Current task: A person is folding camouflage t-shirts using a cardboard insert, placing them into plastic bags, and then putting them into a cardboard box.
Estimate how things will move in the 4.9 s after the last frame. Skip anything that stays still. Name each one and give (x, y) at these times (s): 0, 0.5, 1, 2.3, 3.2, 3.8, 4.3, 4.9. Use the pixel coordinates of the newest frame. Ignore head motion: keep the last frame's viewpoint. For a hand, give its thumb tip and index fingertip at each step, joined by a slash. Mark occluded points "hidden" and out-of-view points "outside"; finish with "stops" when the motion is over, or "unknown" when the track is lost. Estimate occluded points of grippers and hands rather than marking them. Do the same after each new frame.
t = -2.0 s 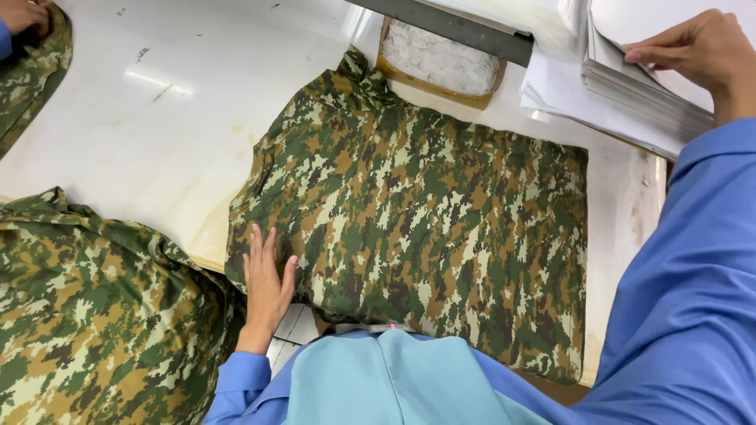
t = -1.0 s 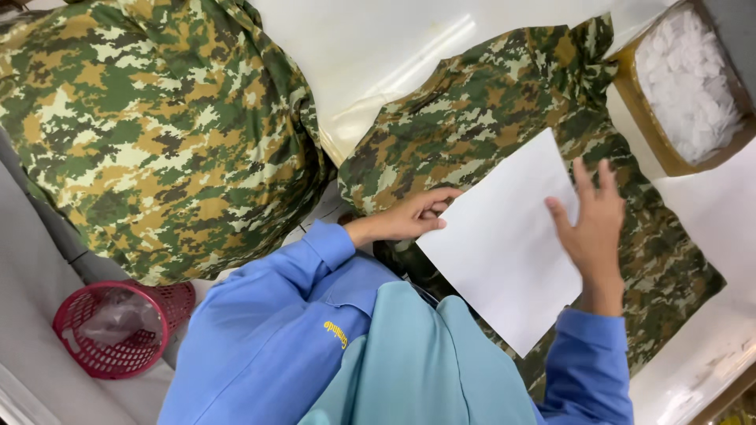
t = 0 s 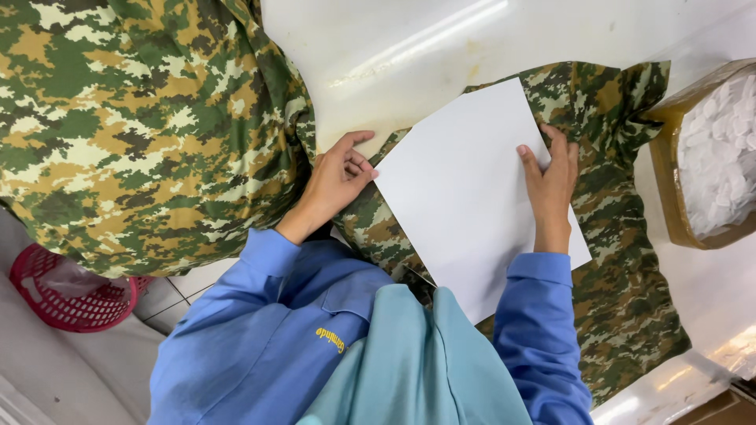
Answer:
camouflage t-shirt: (579, 224) (579, 224) (579, 224) (600, 346) (590, 371) (572, 346) (589, 354) (571, 343)
white cardboard insert: (472, 198) (471, 200) (468, 200) (471, 161) (535, 180) stops
left hand: (375, 182)/(372, 140) (368, 178)/(369, 145) (366, 180)/(367, 151) (520, 224)/(530, 221) (512, 279)/(546, 280) (537, 325)/(545, 319) (555, 331)/(557, 326) (497, 196)/(490, 194)
right hand: (524, 151)/(545, 133) (520, 158)/(536, 137) (519, 159)/(532, 139) (525, 334)/(531, 302) (497, 391)/(530, 389) outside outside outside

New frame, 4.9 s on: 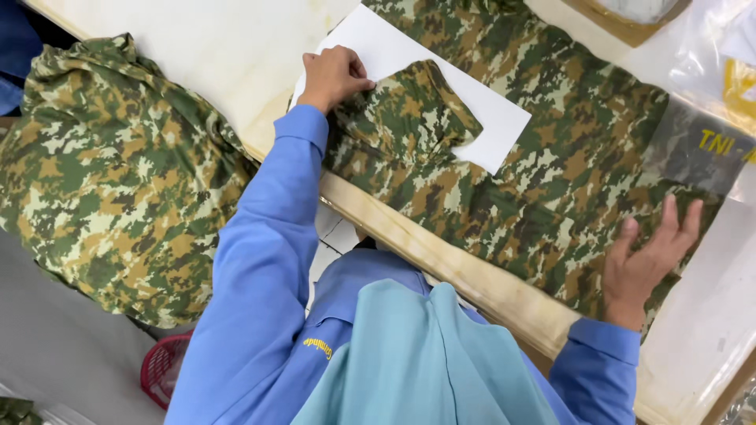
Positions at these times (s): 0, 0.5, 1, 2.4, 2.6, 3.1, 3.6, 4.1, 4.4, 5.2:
camouflage t-shirt: (502, 171) (498, 143) (537, 121) (524, 176) (530, 184) (553, 195) (503, 185) (526, 192) (508, 189) (508, 178)
white cardboard insert: (431, 65) (431, 65) (431, 46) (363, 68) stops
left hand: (372, 92)/(361, 91) (266, 172)/(266, 178) (375, 103)/(384, 96) (487, 169)/(509, 153) (501, 165)/(517, 166) (565, 200)/(587, 191) (530, 219)/(560, 195) (364, 165)/(376, 143) (367, 140)/(368, 121) (374, 114)/(373, 127)
right hand: (637, 226)/(672, 204) (560, 133)/(574, 110) (557, 133)/(547, 113) (710, 282)/(704, 266) (726, 300)/(716, 282) (619, 222)/(627, 197) (682, 244)/(710, 232) (470, 208)/(466, 205) (419, 183)/(417, 174) (380, 139)/(373, 123)

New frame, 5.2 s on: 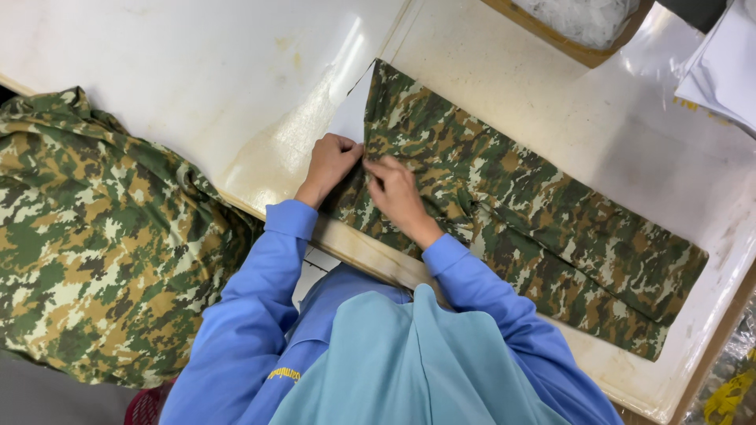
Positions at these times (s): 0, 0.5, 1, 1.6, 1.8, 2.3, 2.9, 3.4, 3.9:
camouflage t-shirt: (502, 213) (518, 200) (497, 172) (500, 204) (496, 210) (499, 221) (504, 216) (507, 212) (515, 215)
small clear plastic clip: hidden hidden hidden (390, 149) (373, 160) (366, 143) (356, 156) (342, 150) (329, 144)
left hand: (361, 154)/(360, 165) (373, 153)/(371, 155) (371, 139)/(367, 147) (361, 158)/(360, 153) (359, 164)/(359, 157) (357, 170)/(356, 161) (356, 170)/(351, 166) (357, 170)/(359, 161) (381, 158)/(384, 117)
right hand: (373, 186)/(364, 170) (412, 157)/(396, 148) outside (399, 147)/(384, 132) (376, 166)/(368, 163) (366, 154)/(356, 149) (359, 158)/(354, 166) (367, 152)/(359, 166) (546, 219)/(540, 198)

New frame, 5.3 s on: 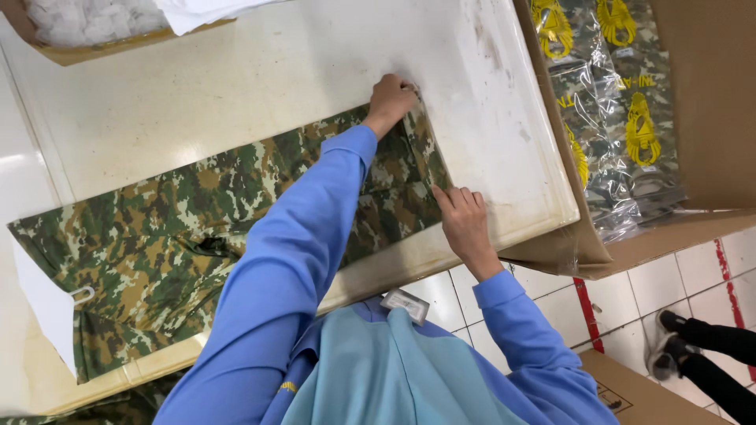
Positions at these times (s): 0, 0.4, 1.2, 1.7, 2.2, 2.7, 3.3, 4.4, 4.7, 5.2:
camouflage t-shirt: (236, 230) (243, 214) (144, 270) (85, 325) (192, 253) (201, 241) (192, 229) outside (113, 202) (124, 205)
white cardboard insert: (45, 301) (45, 301) (45, 301) outside (107, 167) (143, 148) (157, 131) outside (162, 313) (158, 319)
left hand: (410, 103)/(398, 98) (420, 142)/(440, 116) (118, 372)/(87, 361) outside (31, 251)/(25, 238) (91, 224)/(84, 233) (63, 178)/(71, 178) outside (90, 358)/(98, 345) (176, 326)/(173, 314)
right hand: (452, 206)/(437, 192) (483, 167)/(459, 148) (103, 160)/(105, 145) outside (168, 168)/(188, 168) (215, 172)/(234, 174) (215, 158)/(222, 132) (4, 166)/outside (238, 293)/(230, 289) (212, 302)/(203, 289)

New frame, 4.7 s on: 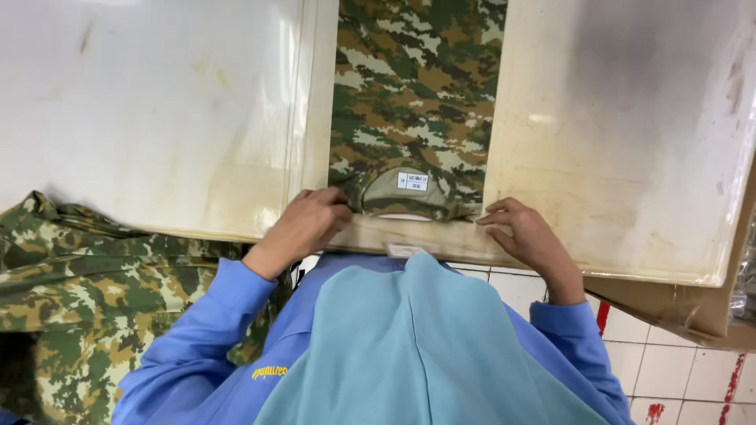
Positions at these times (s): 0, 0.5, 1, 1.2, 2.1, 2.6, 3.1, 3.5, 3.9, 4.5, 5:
camouflage t-shirt: (416, 100) (412, 105) (414, 124) stops
clear plastic bag with yellow emblem: hidden hidden outside outside outside (383, 21) (448, 198) (466, 171) (431, 175) (495, 130) (401, 91)
left hand: (340, 227)/(348, 219) (388, 231)/(396, 220) (300, 178)/(282, 154) (290, 177)/(274, 156) (288, 178)/(273, 156) (308, 177)/(195, 120) (368, 215)/(357, 207) (430, 203)/(420, 195) (388, 137)/(380, 137) outside (326, 202)/(338, 195)
right hand: (494, 234)/(485, 227) (460, 230)/(451, 214) unknown

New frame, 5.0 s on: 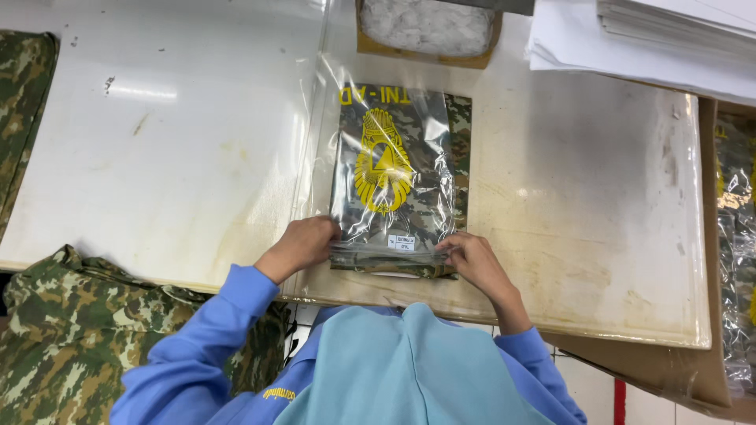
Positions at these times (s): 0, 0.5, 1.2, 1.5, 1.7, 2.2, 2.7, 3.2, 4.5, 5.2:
camouflage t-shirt: (402, 183) (402, 183) (402, 183) (402, 183) (402, 183) (402, 183) (380, 219) (366, 232) (396, 223) (396, 223)
clear plastic bag with yellow emblem: (387, 159) (381, 161) (434, 80) (428, 61) (431, 65) (422, 80) (394, 76) (359, 83) (381, 89) (395, 146)
left hand: (323, 251)/(334, 246) (335, 262)/(330, 230) (340, 86)/(354, 63) (365, 123)/(379, 106) (370, 122)/(385, 109) (364, 129)/(386, 106) (341, 133)/(327, 105) (309, 175)/(308, 181) (326, 160)/(323, 158) (328, 246)/(333, 240)
right hand: (454, 260)/(438, 253) (454, 262)/(453, 249) (512, 138)/(525, 112) (486, 145)/(478, 117) (477, 161)/(481, 134) (492, 167)/(498, 153) (472, 216)/(468, 210) (313, 163)/(304, 150) (424, 167)/(414, 156) (461, 252)/(451, 249)

